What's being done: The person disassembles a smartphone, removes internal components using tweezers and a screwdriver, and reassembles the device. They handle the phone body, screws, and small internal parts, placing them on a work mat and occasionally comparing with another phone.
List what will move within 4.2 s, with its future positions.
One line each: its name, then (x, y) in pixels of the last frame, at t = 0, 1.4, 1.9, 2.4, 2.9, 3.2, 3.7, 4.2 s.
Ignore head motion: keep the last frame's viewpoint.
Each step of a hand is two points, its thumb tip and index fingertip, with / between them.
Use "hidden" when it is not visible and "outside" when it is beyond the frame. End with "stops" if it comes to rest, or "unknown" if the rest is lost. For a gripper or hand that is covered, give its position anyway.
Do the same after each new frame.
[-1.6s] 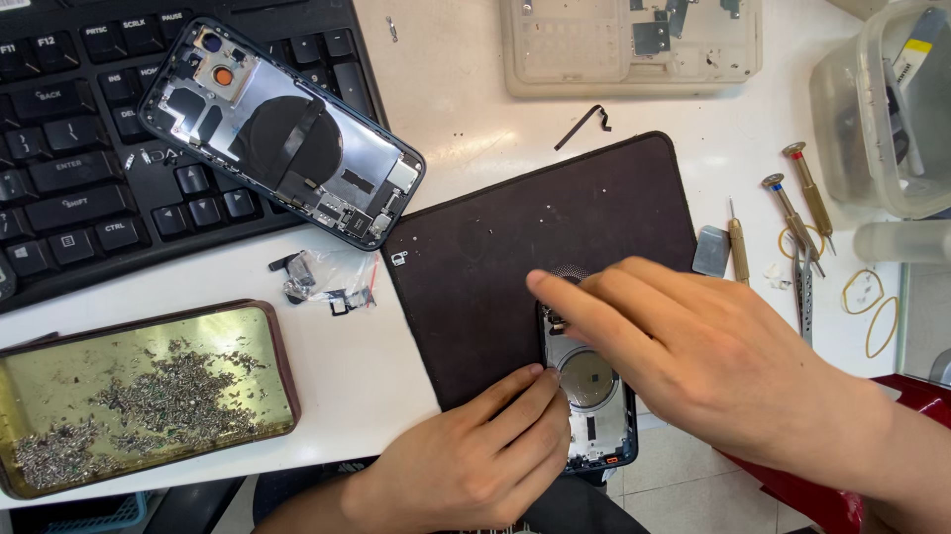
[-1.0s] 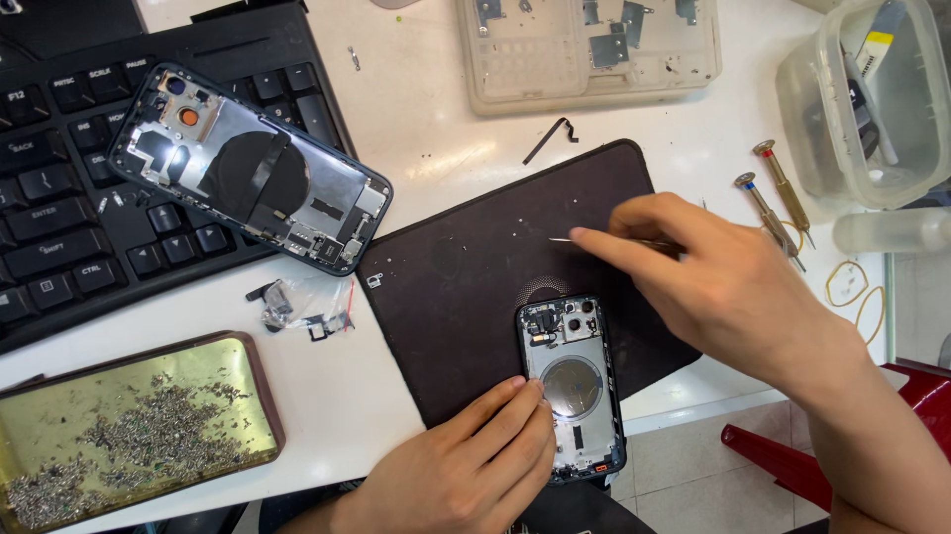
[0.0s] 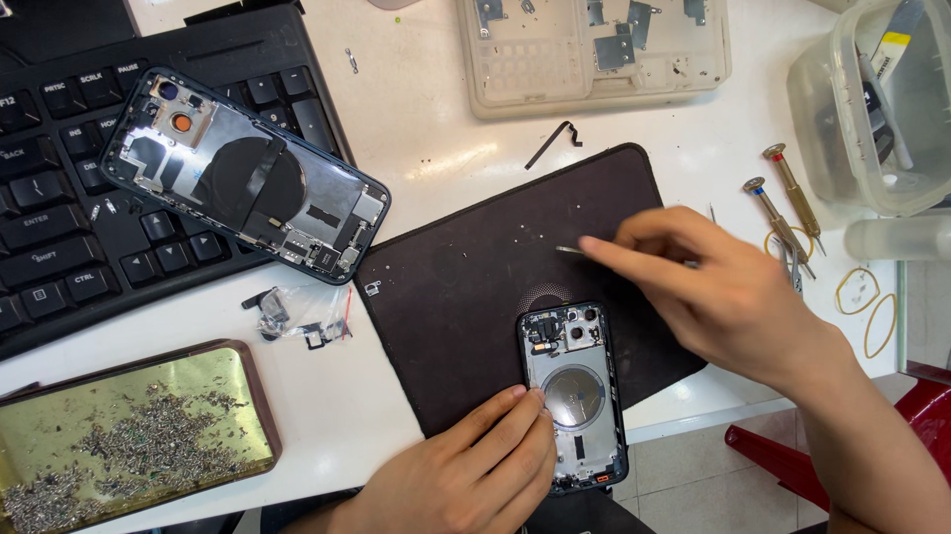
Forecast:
open phone housing with silver charging ring: (574, 396) (573, 409) (576, 449) (587, 468) (586, 457) (572, 411) (571, 404) (568, 400)
brass precision screwdriver with red cap: (609, 255) (584, 361) hidden hidden hidden (715, 333) (627, 251) (614, 257)
left hand: (529, 488)/(541, 446) (527, 494)/(544, 446) (529, 490)/(543, 446) (537, 485)/(542, 446) (547, 492)/(548, 441) (545, 502)/(545, 444) (543, 500)/(543, 450) (536, 489)/(536, 450)
right hand: (637, 280)/(589, 249) (549, 378)/(561, 350) (620, 420)/(588, 388) (571, 377)/(518, 318) (605, 371)/(554, 310) (704, 348)/(711, 310) (638, 270)/(578, 241) (628, 291)/(558, 246)

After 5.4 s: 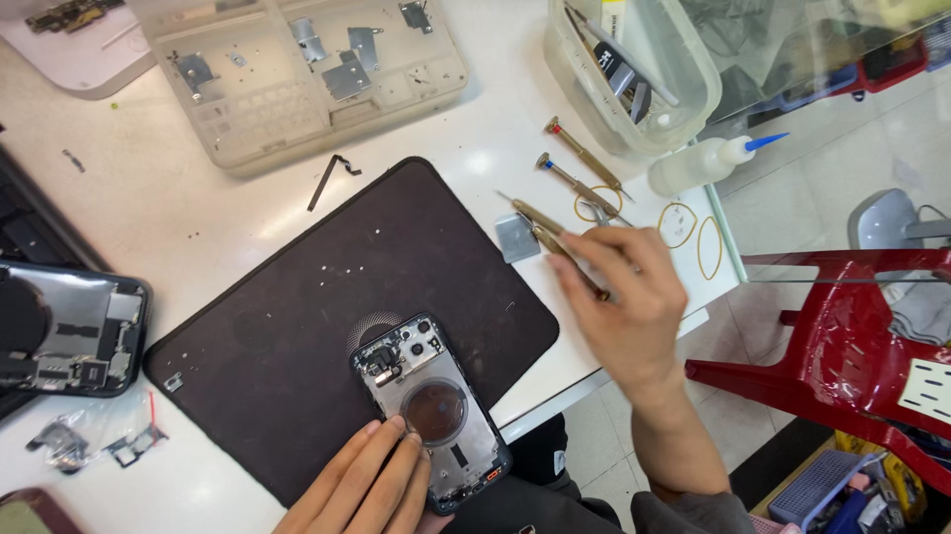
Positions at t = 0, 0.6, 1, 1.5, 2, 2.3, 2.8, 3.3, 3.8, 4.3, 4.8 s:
curved metal tweezers: (597, 214) (497, 312) (423, 385) (416, 388) (414, 386) (424, 393) (417, 381) (411, 389) (409, 379) (402, 374) (400, 377)
left hand: (450, 512)/(419, 457) outside/(394, 454) (436, 508)/(397, 440) (435, 503)/(395, 433) (438, 510)/(400, 441) (436, 512)/(399, 446) (436, 515)/(400, 445) (431, 512)/(397, 447) stops
right hand: (557, 259)/(572, 234) (573, 321)/(588, 303) (437, 406)/(425, 375) (434, 403)/(412, 374) (431, 396)/(406, 366) (444, 407)/(418, 375) (429, 396)/(407, 365) (433, 400)/(407, 370) (428, 397)/(402, 364) stops

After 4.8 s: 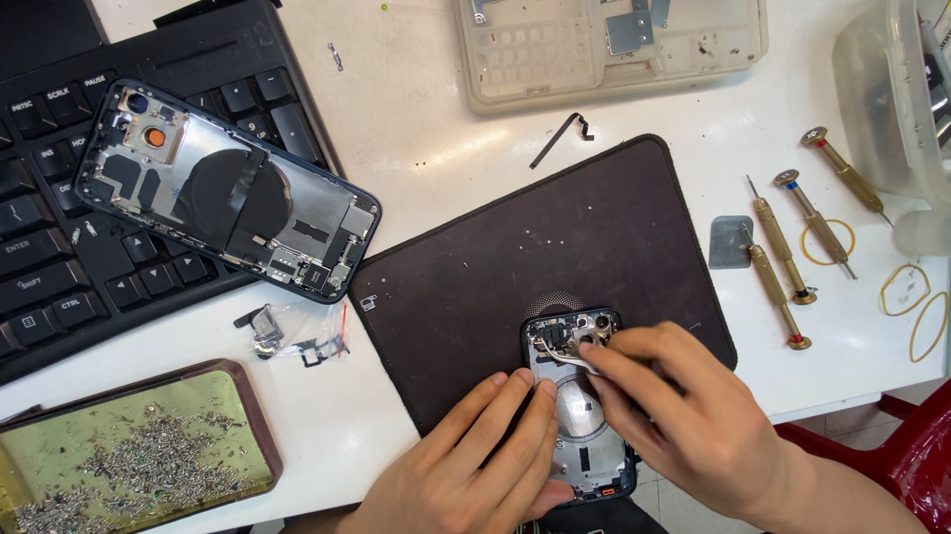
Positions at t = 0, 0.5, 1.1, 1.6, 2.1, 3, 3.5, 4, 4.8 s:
curved metal tweezers: (576, 360) (575, 359) (574, 355) (571, 353) (566, 353) (566, 350) (566, 358) (559, 349) (582, 387)
right hand: (596, 386)/(594, 345) (598, 388)/(593, 344) (601, 385)/(593, 343) (595, 382)/(589, 341) (592, 384)/(585, 339) (579, 372)/(579, 335) (586, 386)/(578, 343) (580, 378)/(577, 335) (595, 410)/(599, 369)

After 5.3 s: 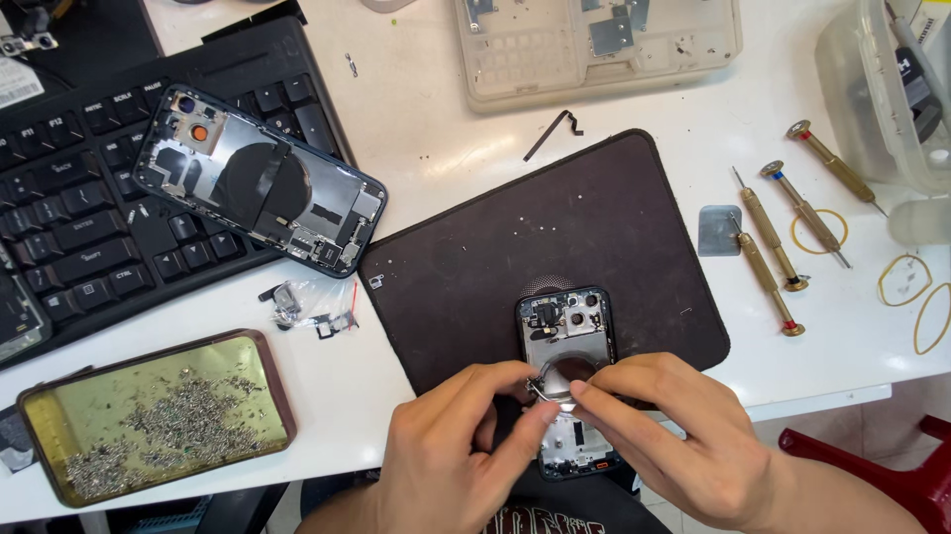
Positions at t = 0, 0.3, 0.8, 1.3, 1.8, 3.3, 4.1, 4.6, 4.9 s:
curved metal tweezers: (565, 399) (569, 421) (669, 324) (671, 320) (665, 305) hidden hidden (650, 358) (644, 345)
small metal phone component with flex connector: (533, 387) (535, 416) (503, 313) (473, 215) stops
left hand: (547, 413)/(528, 373) (516, 418)/(528, 403) (462, 215)/(457, 202) (493, 347)/(491, 300) (497, 398)/(519, 351) (496, 373)/(506, 332) (510, 380)/(516, 333) (514, 384)/(523, 340) (556, 459)/(511, 356)
right hand: (579, 412)/(586, 378) (603, 422)/(596, 396) (666, 330)/(692, 313) (669, 325)/(692, 305) (659, 309)/(683, 289) (521, 468)/(624, 349) (561, 459)/(621, 351) (653, 381)/(659, 338) (627, 354)/(629, 305)

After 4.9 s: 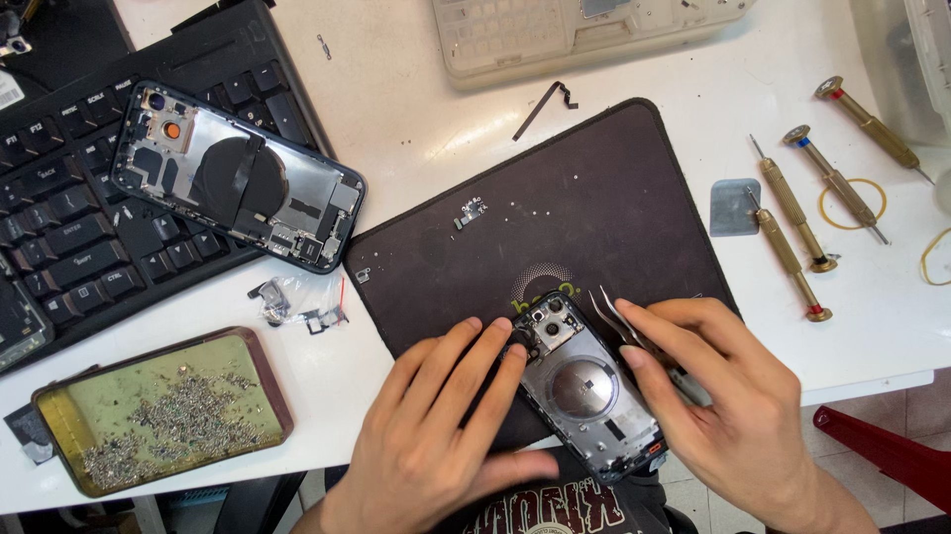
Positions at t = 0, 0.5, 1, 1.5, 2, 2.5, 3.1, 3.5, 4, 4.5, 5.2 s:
open phone housing with silver charging ring: (582, 389) (576, 423) (566, 430) (556, 418) (585, 383) stops
curved metal tweezers: (651, 349) (634, 367) (623, 359) (615, 422) (609, 336) (575, 383) (576, 378) (569, 379) (565, 369) stops
left hand: (556, 466)/(510, 358) (556, 485)/(509, 382) (548, 488)/(498, 385) (538, 472)/(508, 381) (562, 427)/(504, 374) (543, 423)/(527, 380) (538, 425)/(525, 383) (535, 427)/(520, 388) stops
right hand: (634, 358)/(635, 306) (617, 373)/(614, 325) (632, 371)/(624, 328) (595, 429)/(602, 362) (609, 352)/(593, 312) (607, 412)/(588, 361) (622, 408)/(586, 365) (611, 404)/(579, 362) (601, 395)/(578, 352) stops

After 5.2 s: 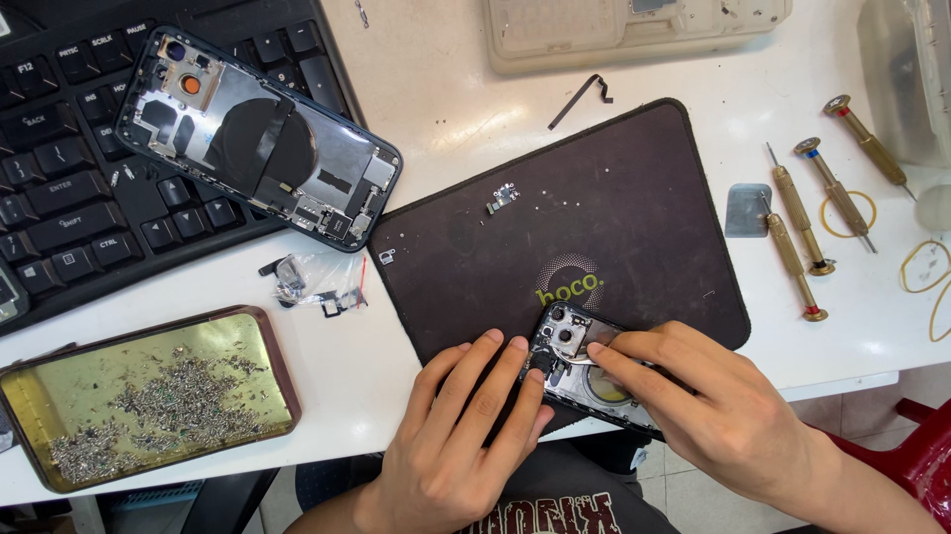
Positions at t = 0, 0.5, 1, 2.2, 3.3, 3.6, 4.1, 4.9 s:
open phone housing with silver charging ring: (600, 374) (601, 374) (602, 373) (618, 368) stops
curved metal tweezers: (584, 360) (583, 361) (578, 361) (572, 373) (562, 385) (570, 389) (571, 395) (563, 385)
right hand: (623, 384)/(598, 342) (620, 386)/(596, 344) (616, 381)/(593, 344) (588, 400)/(592, 363) (569, 400)/(585, 385) (573, 409)/(590, 386) (577, 418)/(594, 394) (562, 401)/(579, 387)

